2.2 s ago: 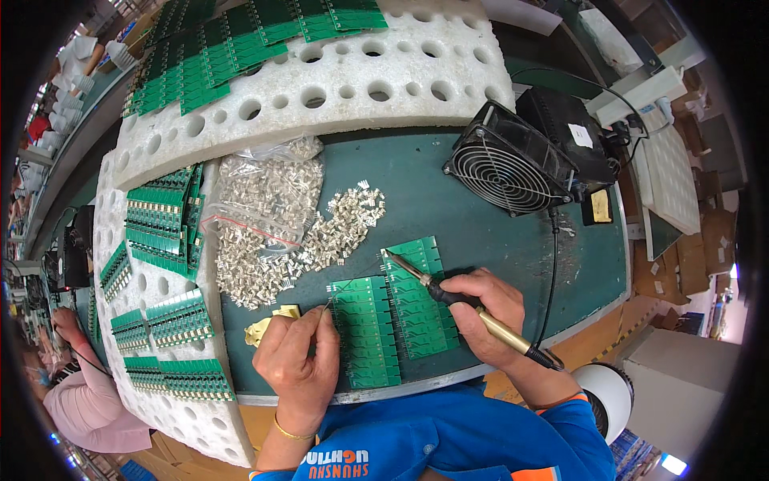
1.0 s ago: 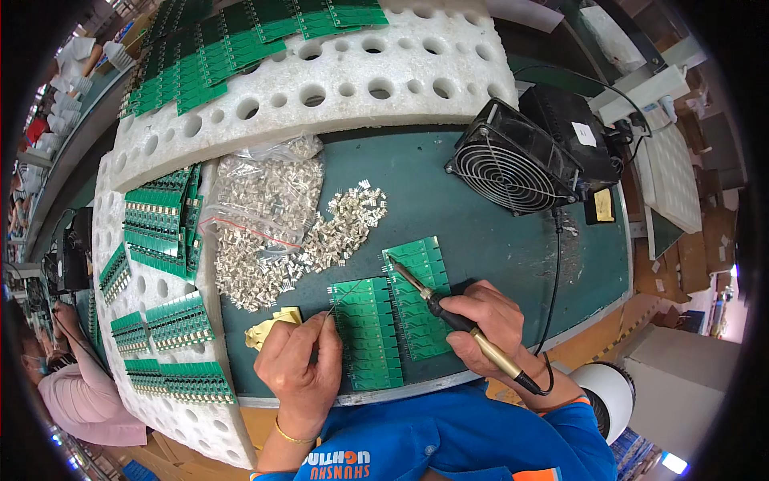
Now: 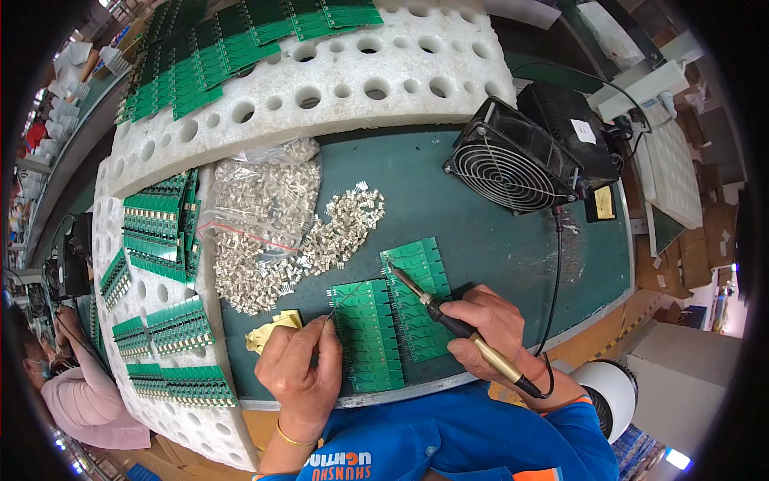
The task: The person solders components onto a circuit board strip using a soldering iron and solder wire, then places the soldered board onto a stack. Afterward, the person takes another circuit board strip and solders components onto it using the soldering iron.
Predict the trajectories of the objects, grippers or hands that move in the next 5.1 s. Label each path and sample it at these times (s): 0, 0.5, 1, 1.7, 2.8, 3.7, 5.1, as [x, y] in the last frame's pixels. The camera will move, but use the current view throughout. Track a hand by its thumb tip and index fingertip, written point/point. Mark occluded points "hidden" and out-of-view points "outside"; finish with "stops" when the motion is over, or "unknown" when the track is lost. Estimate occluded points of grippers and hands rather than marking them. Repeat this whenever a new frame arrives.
soldering iron with black and gold handle: [463, 328] [468, 322] [468, 327] [466, 327] [467, 328] [469, 334] [478, 313]
right hand: [440, 350]/[447, 306] [447, 342]/[453, 302] [447, 342]/[453, 307] [444, 335]/[449, 308] [447, 341]/[451, 309] [448, 348]/[451, 312] [457, 317]/[456, 298]

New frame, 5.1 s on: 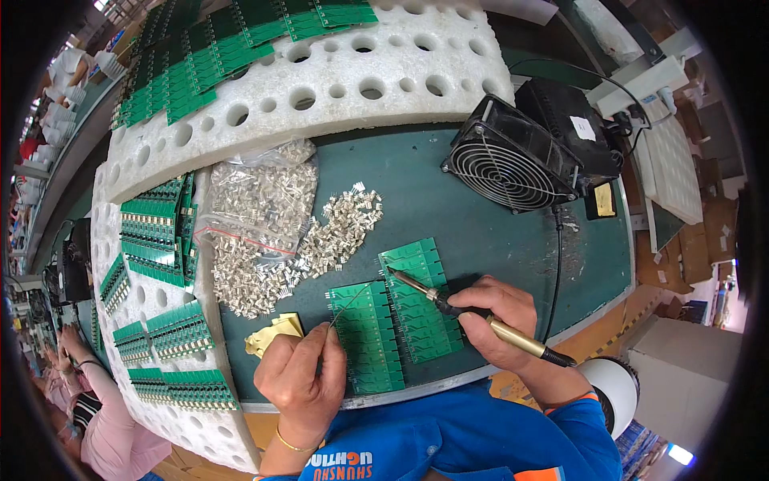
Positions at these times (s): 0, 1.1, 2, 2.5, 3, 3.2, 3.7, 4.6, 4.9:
soldering iron with black and gold handle: [478, 314] [491, 308] [482, 322] [482, 303] [479, 302] [481, 312] [479, 334] stops
thin silver solder wire: [339, 315] [339, 312] [334, 323] [328, 311] [332, 308] [338, 314] [353, 327] stops
left hand: [325, 333]/[323, 325] [321, 332]/[320, 328] [326, 338]/[324, 330] [321, 325]/[318, 317] [323, 324]/[322, 318] [327, 329]/[326, 326] [344, 343]/[344, 343] [348, 343]/[348, 341] [350, 343]/[350, 339]
right hand: [457, 318]/[455, 299] [471, 313]/[469, 294] [470, 331]/[466, 306] [468, 312]/[464, 289] [465, 311]/[461, 289] [467, 319]/[463, 299] [467, 337]/[465, 318] [461, 337]/[460, 317] [459, 338]/[460, 318]

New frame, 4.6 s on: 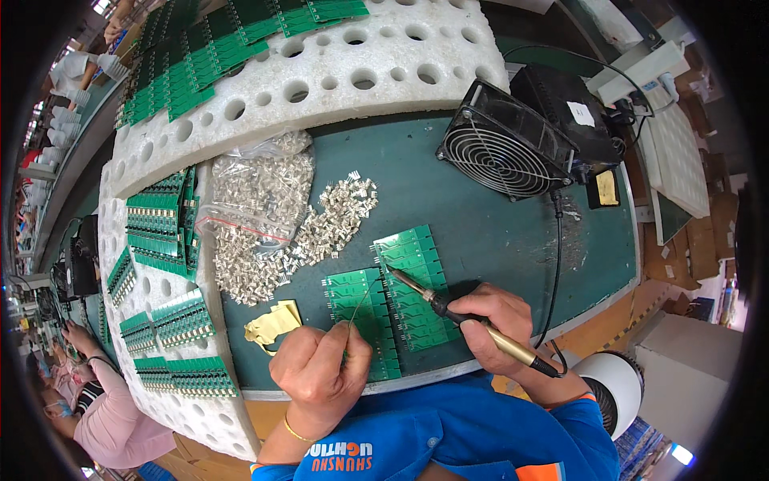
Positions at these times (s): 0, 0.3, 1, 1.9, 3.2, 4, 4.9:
soldering iron with black and gold handle: [471, 321] [470, 322] [467, 326] [463, 334] stops
right hand: [457, 325]/[456, 305] [455, 326]/[456, 306] [454, 332]/[455, 311] [450, 352]/[453, 319] [457, 358]/[460, 326] [457, 343]/[458, 323] [455, 342]/[458, 323]

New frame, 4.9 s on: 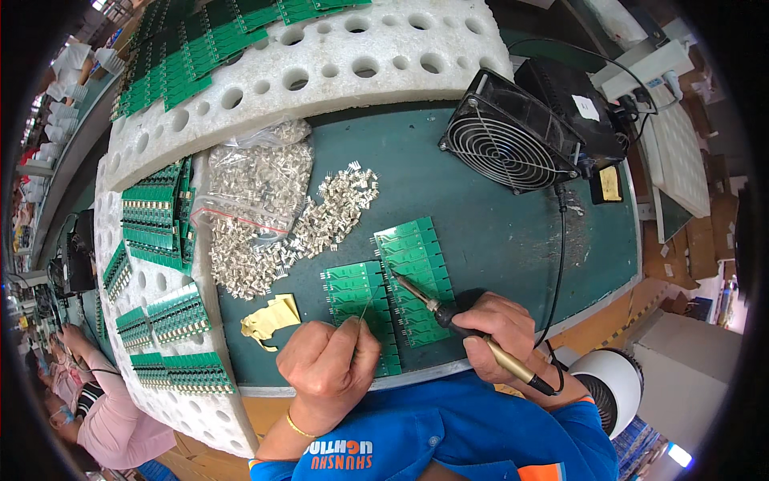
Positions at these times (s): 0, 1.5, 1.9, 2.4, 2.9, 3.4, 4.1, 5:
soldering iron with black and gold handle: [471, 332] [469, 342] [469, 342] [470, 342] [470, 343] [481, 340] [477, 347] [475, 342]
left hand: [356, 327]/[356, 322] [359, 329]/[359, 325] [360, 329]/[360, 325] [356, 330]/[357, 326] [357, 329]/[357, 324] [345, 345]/[345, 336] [357, 340]/[356, 331] [360, 332]/[361, 328]
right hand: [457, 338]/[460, 318] [458, 353]/[462, 328] [459, 356]/[462, 330] [458, 353]/[461, 330] [458, 352]/[461, 331] [474, 354]/[475, 331] [469, 356]/[468, 336] [461, 346]/[464, 329]

